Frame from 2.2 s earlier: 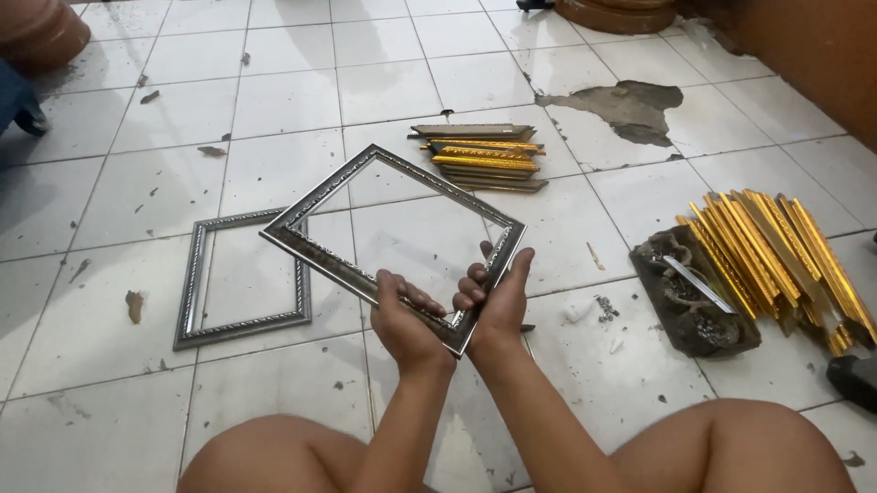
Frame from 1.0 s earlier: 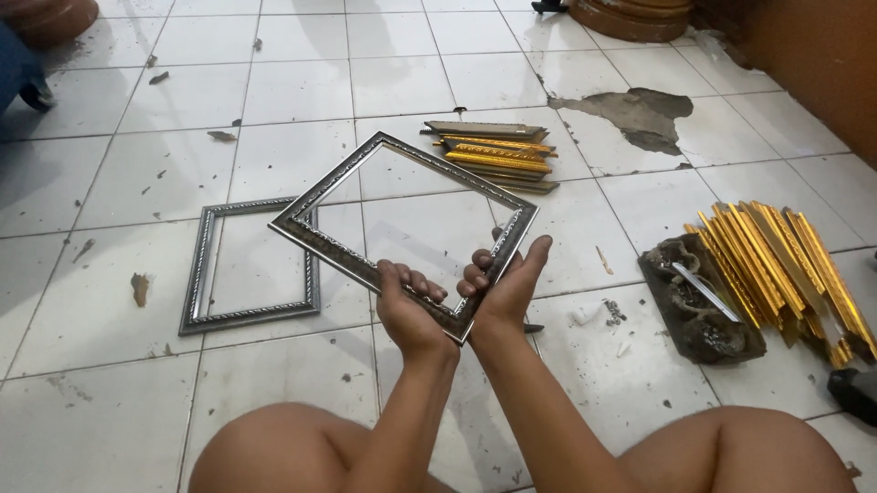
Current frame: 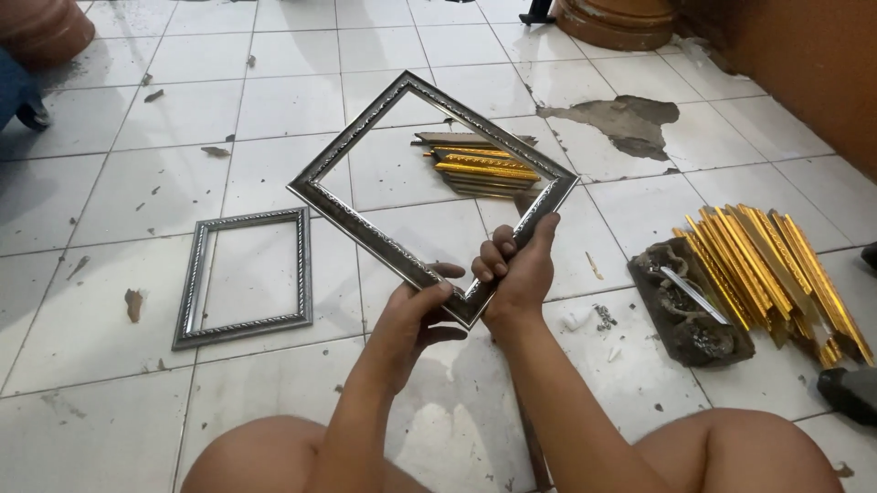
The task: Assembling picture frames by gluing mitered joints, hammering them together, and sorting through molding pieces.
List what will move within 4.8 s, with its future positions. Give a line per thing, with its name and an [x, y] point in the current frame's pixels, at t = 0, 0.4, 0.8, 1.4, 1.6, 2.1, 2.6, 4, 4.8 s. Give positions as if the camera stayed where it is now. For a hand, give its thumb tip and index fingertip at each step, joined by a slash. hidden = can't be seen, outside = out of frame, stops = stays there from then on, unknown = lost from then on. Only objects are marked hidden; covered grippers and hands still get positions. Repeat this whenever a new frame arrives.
silver ornate picture frame: [434, 196] [442, 197] [433, 205] [383, 223] [386, 221] [447, 211] [446, 249] [430, 265] [429, 266]
small white glue bottle: [574, 320] [574, 320] [574, 320] [574, 320] [574, 320] [574, 320] [574, 320] [502, 336] [494, 341]
left hand: [452, 284]/[459, 274] [470, 299]/[458, 299] [393, 249]/[411, 258] [347, 269]/[375, 283] [355, 270]/[378, 283] [432, 257]/[415, 246] [447, 261]/[431, 251] [429, 308]/[388, 298] [428, 308]/[388, 299]
right hand: [570, 205]/[520, 237] [572, 203]/[524, 235] [559, 208]/[514, 237] [516, 233]/[467, 220] [511, 227]/[468, 220] [506, 194]/[458, 225] [436, 258]/[436, 233] [494, 349]/[500, 337] [482, 351]/[490, 346]

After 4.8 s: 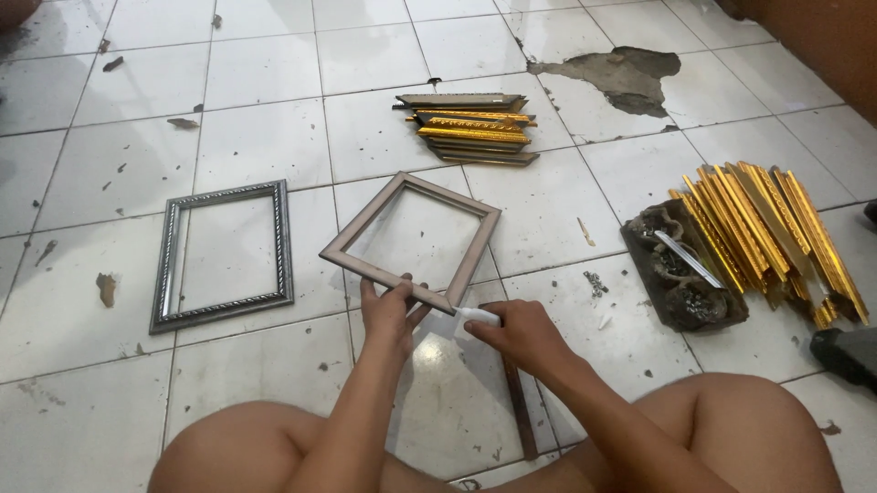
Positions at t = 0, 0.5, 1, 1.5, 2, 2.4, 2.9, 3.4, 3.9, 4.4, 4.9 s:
silver ornate picture frame: [411, 241] [411, 241] [409, 242] [412, 226] [484, 189] [353, 171] [329, 185] [328, 207] [342, 225] [325, 174] [306, 188]
small white glue bottle: [478, 318] [479, 320] [493, 313] [561, 291] stops
left hand: [409, 285]/[370, 277] [409, 285]/[369, 277] [408, 285]/[369, 277] [423, 265]/[375, 241] [397, 244]/[404, 257] [329, 221]/[365, 244] [312, 239]/[349, 255] [309, 247]/[346, 257] [330, 244]/[355, 256] [308, 236]/[351, 249] [292, 242]/[340, 256]
right hand: [468, 328]/[477, 321] [470, 329]/[477, 325] [483, 319]/[494, 314] [564, 317]/[585, 286] [528, 199]/[511, 189] [500, 192]/[467, 178] [478, 201]/[459, 199] [466, 208]/[449, 204] [473, 224]/[455, 222] [469, 216]/[446, 219] [413, 276]/[404, 286]

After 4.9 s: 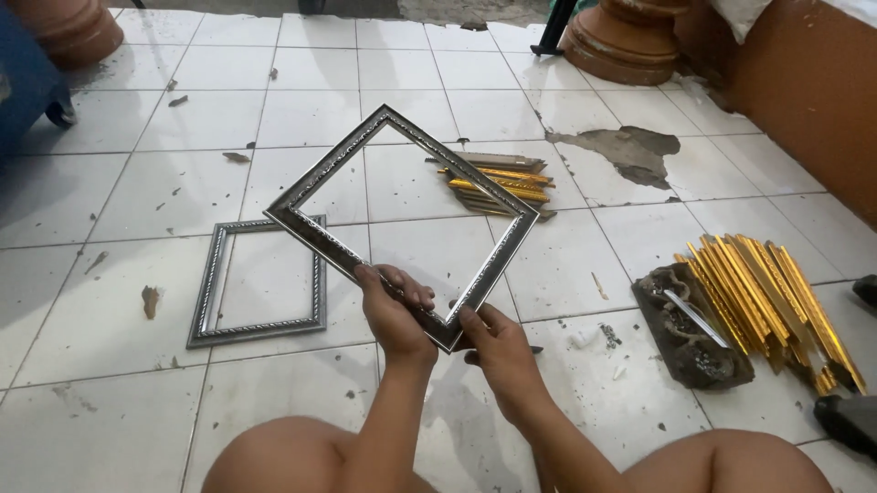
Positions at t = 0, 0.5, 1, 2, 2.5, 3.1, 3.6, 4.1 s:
silver ornate picture frame: [403, 223] [431, 216] [442, 219] [317, 249] [260, 275] stops
left hand: [357, 270]/[397, 286] [364, 267]/[404, 291] [372, 254]/[411, 286] [210, 279]/[214, 281] [228, 310]/[243, 308] [239, 302]/[252, 308] [381, 284]/[428, 277] [485, 340]/[487, 340]
right hand: [461, 309]/[449, 319] [517, 306]/[485, 311] [504, 299]/[493, 281] [378, 291]/[370, 288] [314, 304]/[328, 301] [328, 295]/[327, 301] [413, 342]/[400, 310] [596, 371]/[594, 365]

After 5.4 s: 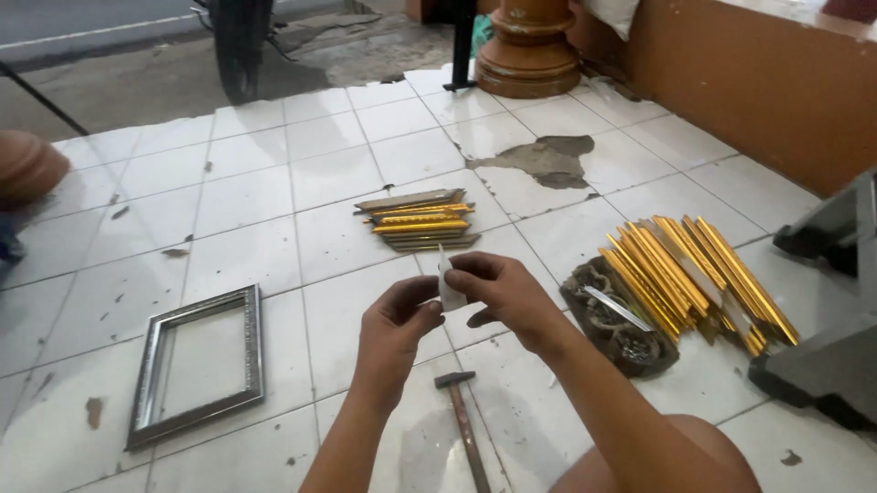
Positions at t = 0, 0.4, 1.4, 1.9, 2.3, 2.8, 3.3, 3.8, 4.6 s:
small white glue bottle: [449, 283] [364, 291] [572, 366] stops
bunch of short gold and silver molding strips: [419, 220] [419, 220] [419, 220] [419, 220] [419, 220] [415, 225] [417, 249] [362, 332] [326, 398]
left hand: [439, 308]/[441, 282] [335, 326]/[346, 289] [435, 397]/[444, 397] [416, 359]/[427, 396] [405, 323]/[397, 318] [411, 279]/[390, 271] [412, 272]/[387, 272] [346, 347]/[327, 335] [268, 367]/[238, 358]
right hand: [448, 275]/[442, 267] [347, 293]/[353, 278] [574, 372]/[573, 343] [486, 378]/[500, 411] [429, 349]/[452, 356] [403, 187]/[414, 178] [407, 222]/[421, 212] [369, 303]/[390, 283] [336, 389]/[380, 354]

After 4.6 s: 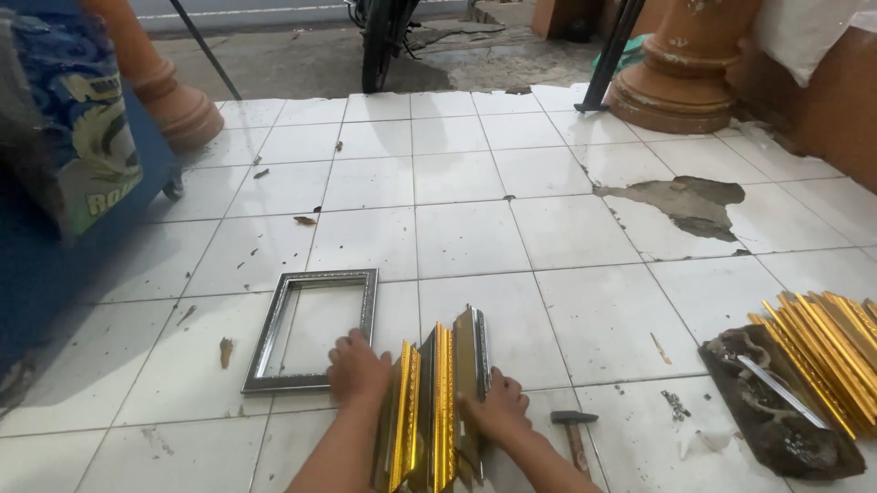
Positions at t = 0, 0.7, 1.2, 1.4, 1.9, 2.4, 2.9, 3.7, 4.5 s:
silver ornate picture frame: [314, 329] [475, 244] [543, 241] stops
silver ornate picture frame: [314, 334] [475, 248] [542, 246] stops
bunch of short gold and silver molding strips: [436, 400] [469, 342] [433, 338] [461, 352] [413, 394] [377, 384] [360, 396] [359, 384] [376, 386]
left hand: [388, 354]/[361, 338] [466, 280]/[472, 278] [521, 276]/[531, 262] [515, 286]/[499, 254] [385, 367]/[371, 389] [355, 371]/[327, 368] [457, 372]/[418, 379] [384, 402]/[362, 380] [367, 380]/[365, 371]
right hand: [453, 395]/[496, 370] [443, 376]/[483, 337] [454, 376]/[479, 339] [444, 371]/[480, 332] [437, 372]/[456, 347] [417, 386]/[425, 365] [463, 394]/[470, 376] [391, 417]/[416, 398] [399, 398]/[445, 385]

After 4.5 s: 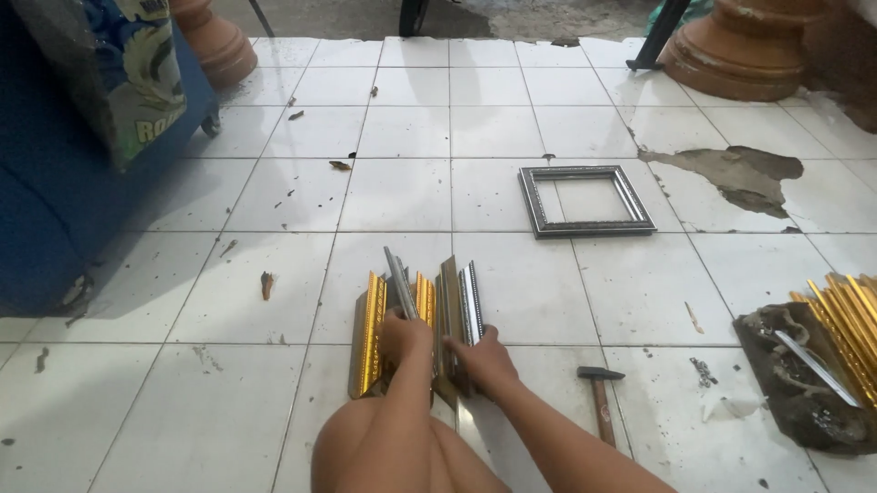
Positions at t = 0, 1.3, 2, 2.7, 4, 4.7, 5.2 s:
bunch of short gold and silver molding strips: [419, 326] [404, 331] [402, 312] [404, 321] [414, 329] stops
left hand: [410, 321]/[407, 312] [364, 298]/[350, 303] [395, 306]/[359, 308] [394, 276]/[396, 275] [388, 331]/[368, 307] [423, 320]/[409, 328] [442, 301]/[431, 306]
right hand: [445, 338]/[485, 331] [419, 350]/[456, 323] [404, 344]/[415, 319] [412, 334]/[418, 332] [433, 311]/[441, 323] [437, 341]/[458, 326] [415, 323]/[434, 315]

